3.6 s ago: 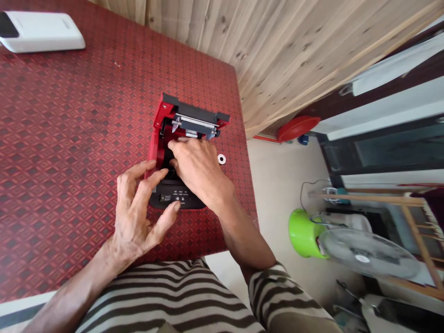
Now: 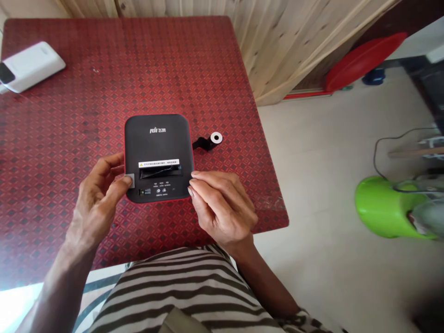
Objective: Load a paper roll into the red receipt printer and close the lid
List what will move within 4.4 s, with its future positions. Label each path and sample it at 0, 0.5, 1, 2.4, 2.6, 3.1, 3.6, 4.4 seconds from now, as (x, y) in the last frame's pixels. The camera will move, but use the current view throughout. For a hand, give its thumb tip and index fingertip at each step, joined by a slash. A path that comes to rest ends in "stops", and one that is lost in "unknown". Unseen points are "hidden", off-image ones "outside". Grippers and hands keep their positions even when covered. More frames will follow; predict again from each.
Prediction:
red and black receipt printer with hinged lid: (159, 157) (157, 157) hidden (156, 145) stops
black paper roll with white end: hidden hidden (157, 155) hidden (149, 152) (217, 164) (252, 168) (210, 169)
right hand: (191, 190)/(186, 187) (191, 185)/(187, 184) (180, 174)/(169, 165) unknown

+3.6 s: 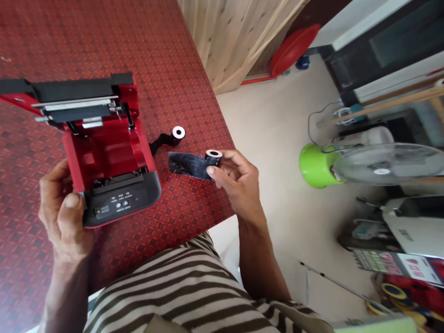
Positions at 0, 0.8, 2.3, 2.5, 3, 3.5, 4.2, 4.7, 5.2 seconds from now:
black paper roll with white end: (213, 161) (176, 168) hidden hidden hidden hidden hidden hidden hidden
black paper roll with white end: (178, 134) (178, 134) (90, 193) (93, 168) (111, 167) (113, 159) (102, 166) stops
left hand: (77, 192)/(73, 157) (73, 196)/(71, 157) (78, 197)/(73, 165) stops
right hand: (204, 169)/(211, 157) (182, 160)/(186, 151) (102, 217)/(88, 199) (101, 180)/(89, 170) (117, 175)/(113, 173) (118, 154)/(117, 155) (102, 179)/(108, 179) (108, 163)/(113, 174) (117, 172)/(121, 186)

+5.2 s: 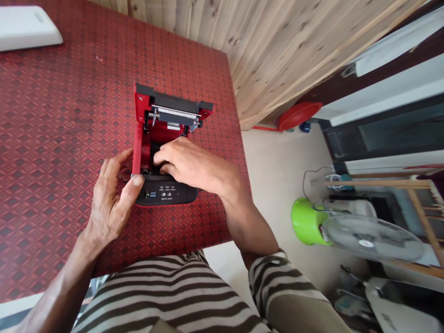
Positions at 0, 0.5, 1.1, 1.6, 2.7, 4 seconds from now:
black paper roll with white end: (155, 155) (157, 156) (169, 155) (174, 153) (178, 157) (174, 158)
left hand: (140, 177)/(135, 150) (138, 176)/(127, 143) (169, 157)/(160, 152) (170, 156)/(157, 165) (137, 167)/(140, 164) (163, 132)/(147, 76)
right hand: (164, 165)/(164, 178) (161, 158)/(161, 170) (167, 149)/(160, 158) (171, 157)/(166, 152) (186, 184)/(177, 186) (183, 184)/(173, 184)

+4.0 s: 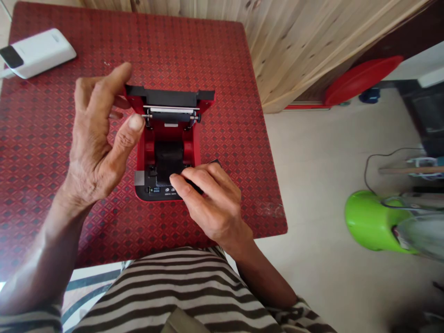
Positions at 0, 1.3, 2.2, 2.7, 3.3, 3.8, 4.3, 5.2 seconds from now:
red and black receipt printer with hinged lid: (169, 146) (169, 155) (170, 156) (170, 147) (166, 142) stops
black paper roll with white end: (169, 154) hidden hidden (177, 155) (159, 151) (202, 143) (269, 132) (220, 140)
left hand: (145, 128)/(130, 72) (160, 205)/(162, 161) (142, 175)/(136, 179) (143, 175)/(136, 176) (131, 174)/(133, 177) (129, 173)/(132, 174) (127, 174)/(131, 175) (131, 172)/(135, 174)
right hand: (181, 179)/(172, 180) (178, 185)/(170, 180) (214, 188)/(209, 185) (217, 183)/(209, 179) (163, 139)/(157, 144) unknown

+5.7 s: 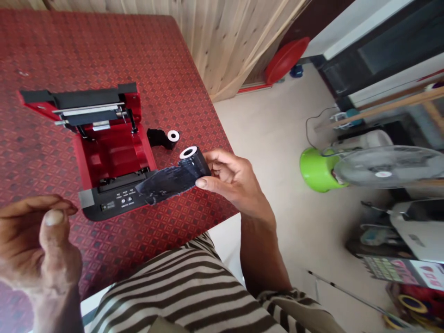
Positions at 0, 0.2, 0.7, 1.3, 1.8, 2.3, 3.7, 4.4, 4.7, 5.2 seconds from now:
black paper roll with white end: (194, 162) (168, 182) (130, 165) (102, 156) (108, 159) (115, 163) (110, 162) (111, 169) (107, 163) (109, 161)
right hand: (192, 187)/(194, 166) (172, 219)/(174, 180) (132, 191)/(136, 167) (117, 163)/(108, 156) (126, 158)/(115, 157) (125, 154)/(124, 161) (120, 167)/(120, 180) (109, 151)/(110, 167) (118, 163)/(115, 166) (126, 176)/(120, 174)

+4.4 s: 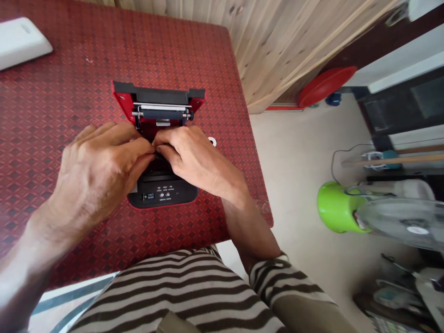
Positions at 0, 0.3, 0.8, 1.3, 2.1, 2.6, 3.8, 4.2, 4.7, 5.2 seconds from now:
red and black receipt printer with hinged lid: (162, 146) (162, 146) (162, 146) (162, 146) (161, 159) (160, 161) (165, 160) (164, 160) (162, 158) (156, 151)
left hand: (153, 155)/(147, 155) (149, 155)/(146, 156) (158, 174)/(163, 173) unknown
right hand: (159, 144)/(153, 159) (168, 157)/(163, 159) (175, 172)/(167, 168) (185, 182)/(174, 185) (185, 190)/(175, 188) (179, 186)/(179, 167) (208, 172)/(206, 165) (207, 176)/(202, 171) (204, 193)/(195, 191) (173, 168)/(160, 162)

